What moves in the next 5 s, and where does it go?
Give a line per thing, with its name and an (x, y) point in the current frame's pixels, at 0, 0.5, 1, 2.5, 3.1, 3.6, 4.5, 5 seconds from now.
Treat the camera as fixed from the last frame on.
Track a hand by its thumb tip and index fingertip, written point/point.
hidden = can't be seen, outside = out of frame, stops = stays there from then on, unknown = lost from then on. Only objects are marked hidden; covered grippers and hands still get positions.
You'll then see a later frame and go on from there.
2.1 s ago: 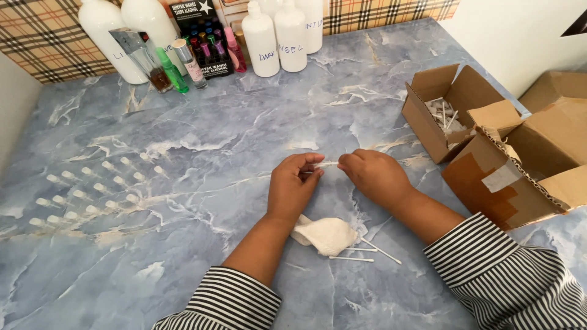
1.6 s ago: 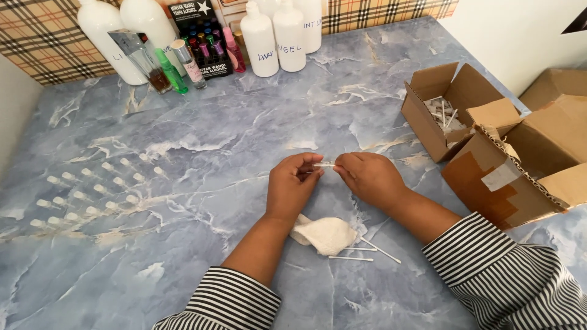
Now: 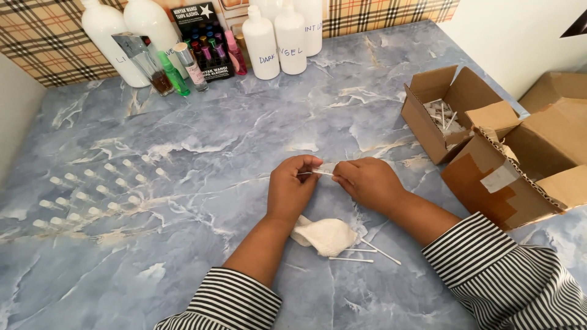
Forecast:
white cloth: (327, 236) (327, 236) (327, 236) (327, 236) (327, 236) (327, 236) (347, 174) (336, 177)
white cotton swab: (329, 173) (329, 171) (331, 170) (334, 169) (341, 166) (334, 189) (333, 211) (333, 211)
left hand: (318, 174)/(319, 163) (320, 174)/(319, 163) (320, 174)/(321, 162) (324, 176)/(325, 165) (323, 173)/(322, 162) (316, 165)/(313, 155) (319, 163)/(315, 150) (327, 173)/(321, 161)
right hand: (336, 176)/(342, 176) (337, 172)/(342, 173) (338, 173)/(342, 173) (340, 169)/(342, 170) (342, 169)/(341, 168) (334, 188)/(339, 184) (353, 155)/(348, 148) (332, 168)/(331, 153)

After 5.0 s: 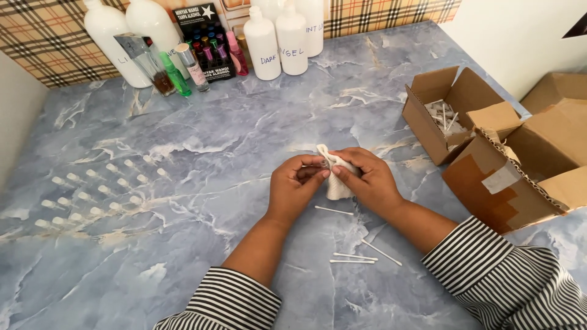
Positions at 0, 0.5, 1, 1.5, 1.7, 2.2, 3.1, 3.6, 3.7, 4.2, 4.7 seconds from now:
white cloth: (337, 176) (334, 184) (338, 201) (334, 239) stops
left hand: (328, 173)/(322, 161) (330, 170)/(321, 159) (323, 165)/(315, 155) (327, 170)/(322, 155) (324, 168)/(319, 157) (320, 174)/(320, 162) (321, 177)/(321, 160) (306, 189)/(309, 148) (308, 180)/(311, 138) (427, 106)/(437, 92) (422, 112)/(426, 114)
right hand: (333, 167)/(332, 153) (331, 170)/(326, 159) (330, 186)/(325, 184) (322, 196)/(320, 194) (339, 169)/(335, 155) (332, 178)/(327, 166) (331, 181)/(326, 168) (346, 170)/(341, 157) (357, 159)/(352, 146) (478, 70)/(471, 70) (438, 120)/(438, 116)

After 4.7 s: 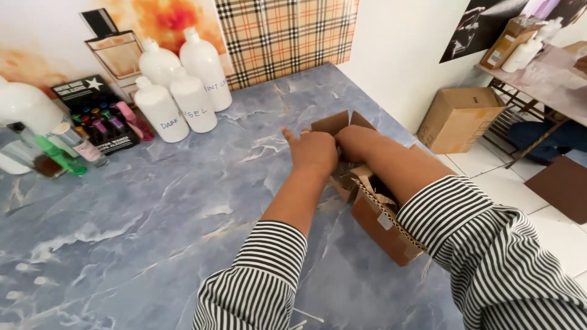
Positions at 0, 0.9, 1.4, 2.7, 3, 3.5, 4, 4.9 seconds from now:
small translucent vial cap with stem: hidden hidden (332, 134) (231, 253) (224, 262) (241, 258) (240, 259) (246, 257)
left hand: (323, 157)/(328, 158) (323, 157)/(329, 152) (333, 142)/(334, 139) (217, 266)/(219, 250) (210, 276)/(203, 259) (239, 273)/(233, 255) (242, 273)/(233, 251) (243, 273)/(236, 260)
right hand: (343, 158)/(343, 154) (337, 138)/(331, 125) (334, 134)/(329, 127) (248, 246)/(248, 238) (243, 261)/(240, 251) (252, 256)/(243, 257) (249, 256)/(243, 259) (246, 261)/(249, 247)

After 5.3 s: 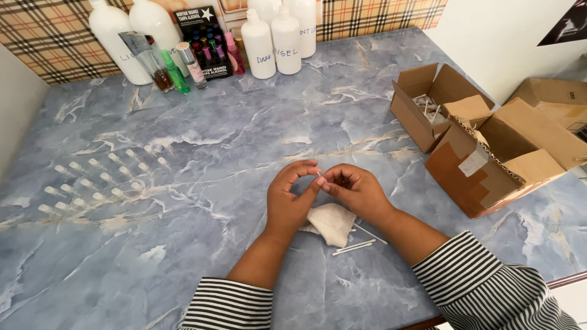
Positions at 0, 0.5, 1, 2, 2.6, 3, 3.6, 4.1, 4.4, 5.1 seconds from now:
white cloth: (331, 223) (331, 223) (331, 223) (331, 223) (326, 224) (329, 195) (319, 200) (328, 208) (328, 211) (328, 213)
small translucent vial cap with stem: (321, 176) (325, 173) (329, 173) (317, 172) (304, 170) (289, 181) (308, 192) stops
left hand: (324, 178)/(319, 173) (316, 175)/(312, 173) (321, 181)/(319, 178) (315, 179)/(313, 161) (307, 173)/(304, 162) (292, 184)/(288, 174) (312, 197)/(307, 186) (312, 198)/(304, 187) (316, 200)/(308, 190) (313, 197)/(307, 186)
right hand: (322, 187)/(324, 178) (331, 176)/(332, 168) (329, 178)/(332, 166) (324, 186)/(325, 178) (315, 214)/(318, 207) (335, 179)/(337, 179) (319, 192)/(323, 188) (324, 192)/(327, 183) (323, 195)/(326, 188) (323, 197)/(326, 189)

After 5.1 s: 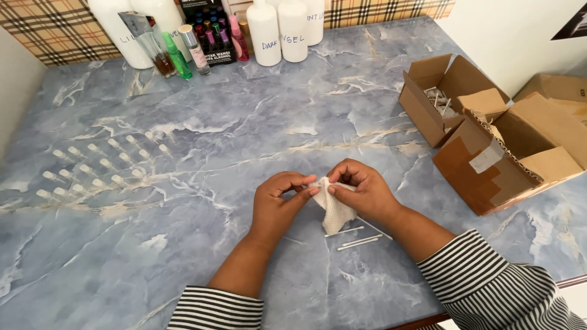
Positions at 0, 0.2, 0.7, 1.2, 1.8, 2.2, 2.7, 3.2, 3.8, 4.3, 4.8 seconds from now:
white cloth: (334, 206) (334, 209) (331, 210) (331, 198) (329, 202) (331, 200) (325, 221) stops
white cotton swab: (374, 228) (374, 228) (374, 228) (374, 228) (374, 228) (374, 228) (374, 228) (354, 224) (348, 197) (331, 182) (331, 184)
left hand: (319, 190)/(313, 178) (322, 194)/(319, 182) (312, 182)/(315, 171) (306, 180)/(303, 158) (318, 190)/(316, 183) (316, 189)/(316, 183) (310, 181)/(309, 173) (322, 191)/(322, 183) stops
right hand: (328, 190)/(332, 182) (326, 192)/(329, 184) (324, 193)/(325, 185) (331, 181)/(334, 174) (324, 189)/(326, 180) (329, 180)/(330, 175) (316, 213)/(313, 201) (364, 227)/(370, 228) (354, 198)/(352, 196) (336, 181)/(333, 178) (337, 183)/(335, 182)

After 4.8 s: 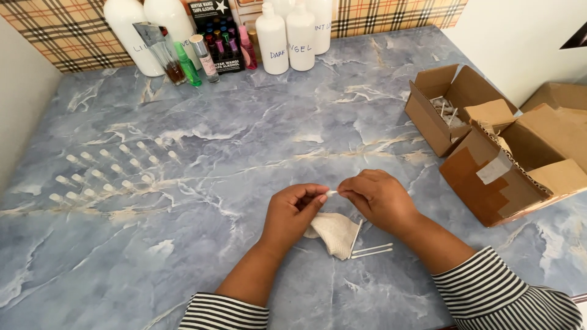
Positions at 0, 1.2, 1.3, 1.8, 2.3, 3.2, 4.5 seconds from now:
white cotton swab: (338, 192) hidden hidden (358, 212) stops
small translucent vial cap with stem: (329, 193) (331, 197) (330, 197) (341, 157) (330, 140) (327, 150) (325, 150)
left hand: (325, 197)/(326, 190) (326, 200)/(328, 193) (327, 199)/(328, 193) (321, 178)/(319, 161) (326, 162)/(321, 140) (326, 164)/(325, 150) (325, 160)/(325, 151)
right hand: (343, 191)/(342, 190) (341, 216)/(339, 199) (337, 211)/(337, 197) (344, 161)/(344, 153) (335, 141)/(331, 136) (329, 149)/(326, 145) (328, 163)/(323, 145)

